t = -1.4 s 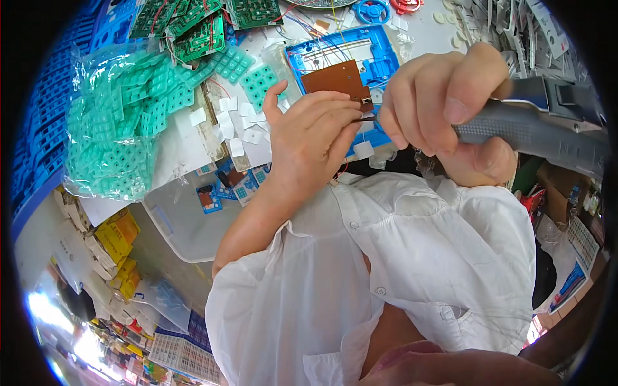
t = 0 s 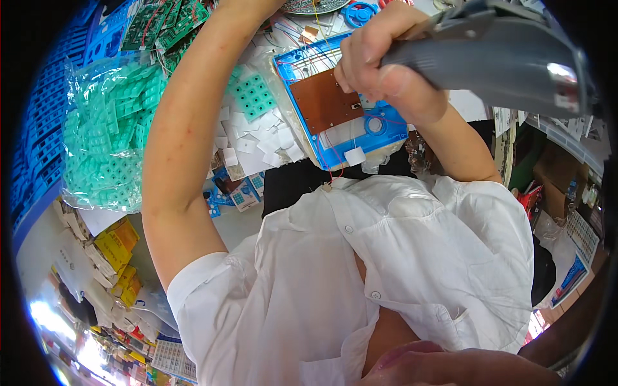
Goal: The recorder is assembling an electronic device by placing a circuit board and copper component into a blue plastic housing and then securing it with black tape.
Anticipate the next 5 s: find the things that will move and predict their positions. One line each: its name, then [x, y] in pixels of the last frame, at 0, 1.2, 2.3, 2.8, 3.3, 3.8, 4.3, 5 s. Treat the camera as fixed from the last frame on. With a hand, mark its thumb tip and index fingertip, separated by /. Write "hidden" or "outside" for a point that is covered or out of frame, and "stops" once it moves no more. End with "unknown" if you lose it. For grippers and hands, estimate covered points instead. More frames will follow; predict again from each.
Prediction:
gray electric screwdriver: [473, 66] [507, 102] [429, 40] [382, 28] hidden hidden hidden hidden
copper foil piece with red wire: [354, 156] [354, 156] [354, 156] [354, 156] [354, 156] [354, 157] [361, 124] [347, 147]
left hand: outside [334, 121]/[326, 115] [300, 125]/[294, 116] [326, 149]/[322, 127] [323, 181]/[310, 181] [327, 173]/[303, 181] [260, 128]/[256, 111] [337, 162]/[330, 159]
right hand: [362, 84]/[354, 49] [529, 189]/[455, 98] [305, 104]/[303, 69] [289, 100]/[276, 67] [480, 41]/outside [361, 163]/[353, 149] [374, 127]/[364, 120] [355, 156]/[346, 138]

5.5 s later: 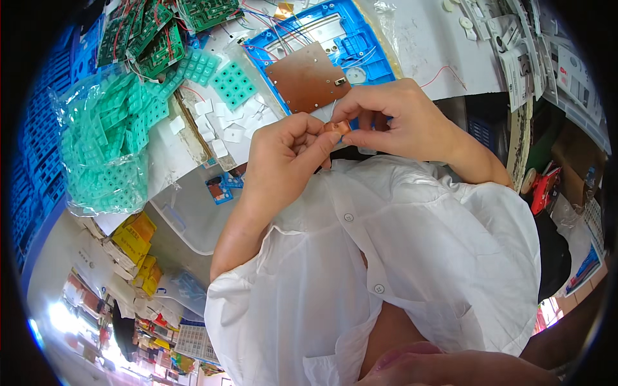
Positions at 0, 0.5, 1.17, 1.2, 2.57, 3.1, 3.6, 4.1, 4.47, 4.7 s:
copper foil piece with red wire: [337, 128] [335, 129] [332, 132] [333, 132] [332, 135] [335, 124] [335, 115] [327, 115] stops
left hand: [333, 135]/[332, 137] [320, 143]/[327, 138] [321, 144]/[324, 137] [321, 145]/[324, 137] [325, 139]/[325, 139] [327, 139]/[328, 135] [315, 131]/[315, 112] [333, 137]/[324, 112] [311, 129]/[313, 117] [314, 133]/[322, 120]
right hand: [346, 139]/[341, 123] [346, 134]/[341, 121] [345, 139]/[343, 123] [345, 139]/[344, 123] [342, 139]/[334, 126] [348, 123]/[340, 122] [351, 121]/[341, 120] [348, 122]/[340, 118] [353, 119]/[341, 108] [360, 133]/[348, 116]

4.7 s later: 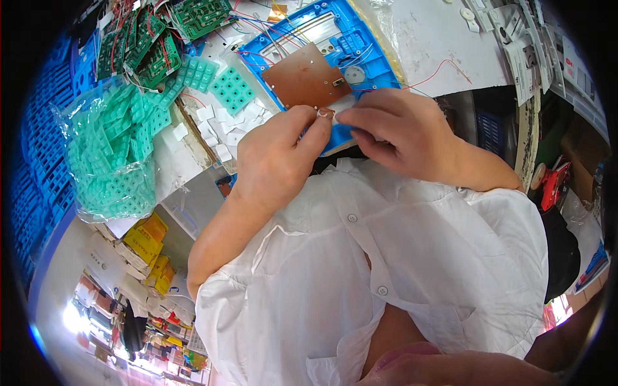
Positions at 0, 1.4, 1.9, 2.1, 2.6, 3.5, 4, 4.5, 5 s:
copper foil piece with red wire: [325, 114] [321, 118] [317, 120] stops
left hand: [315, 135]/[322, 122] [303, 140]/[306, 133] [244, 162]/[241, 148] [288, 165]/[273, 142] [262, 137]/[260, 133] [264, 147]/[264, 126] [294, 115]/[286, 95] [326, 112]/[320, 105] [309, 150]/[311, 131]
right hand: [361, 133]/[348, 118] [354, 147]/[344, 130] [354, 148]/[330, 115] [352, 147]/[325, 118] [354, 153]/[309, 120] [370, 159]/[331, 130] [354, 153]/[322, 123] [362, 106]/[345, 88] [395, 115]/[393, 108]

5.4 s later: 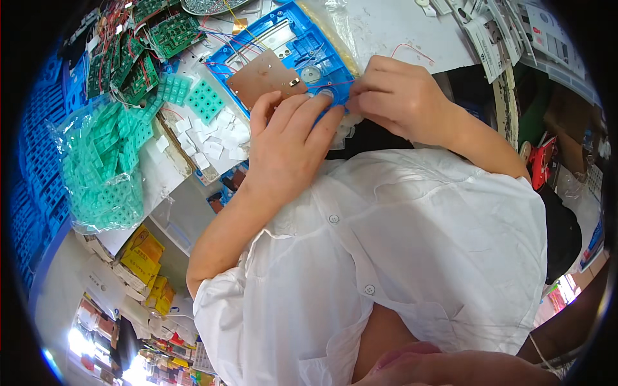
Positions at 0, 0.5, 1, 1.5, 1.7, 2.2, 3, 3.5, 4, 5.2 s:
blue plastic housing with circuit board: [284, 75] [284, 75] [284, 75] [284, 75] [284, 75] [288, 77] [287, 96] [288, 81] [293, 81] [294, 79]
left hand: [325, 134]/[337, 110] [319, 133]/[339, 111] [319, 137]/[346, 110] [330, 136]/[345, 110] [329, 135]/[346, 110] [282, 105]/[275, 84] [278, 90]/[264, 46] [280, 116]/[275, 77] [247, 49]/[229, 42] [268, 55]/[267, 46]
right hand: [362, 113]/[364, 109] [358, 112]/[355, 105] [366, 106]/[360, 99] [362, 106]/[360, 102] [366, 104]/[361, 96] [300, 48]/[298, 32] [279, 68]/[270, 60] [238, 23]/[228, 22] [304, 45]/[297, 41] [309, 54]/[295, 46]

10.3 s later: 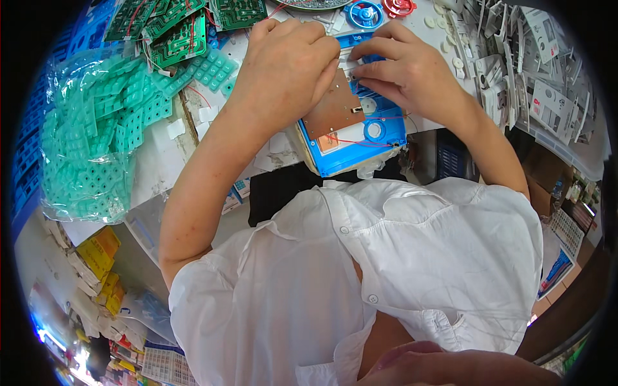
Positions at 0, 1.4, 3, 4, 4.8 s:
blue plastic housing with circuit board: [345, 102] [344, 105] [354, 116] [352, 110] [342, 101]
left hand: [331, 62]/[329, 54] [327, 63]/[326, 55] [339, 86]/[342, 80] [339, 79]/[332, 74] [326, 65]/[322, 60]
right hand: [371, 81]/[358, 69] [366, 91]/[362, 78] [433, 87]/[422, 63] [418, 90]/[405, 70] [366, 98]/[352, 77]

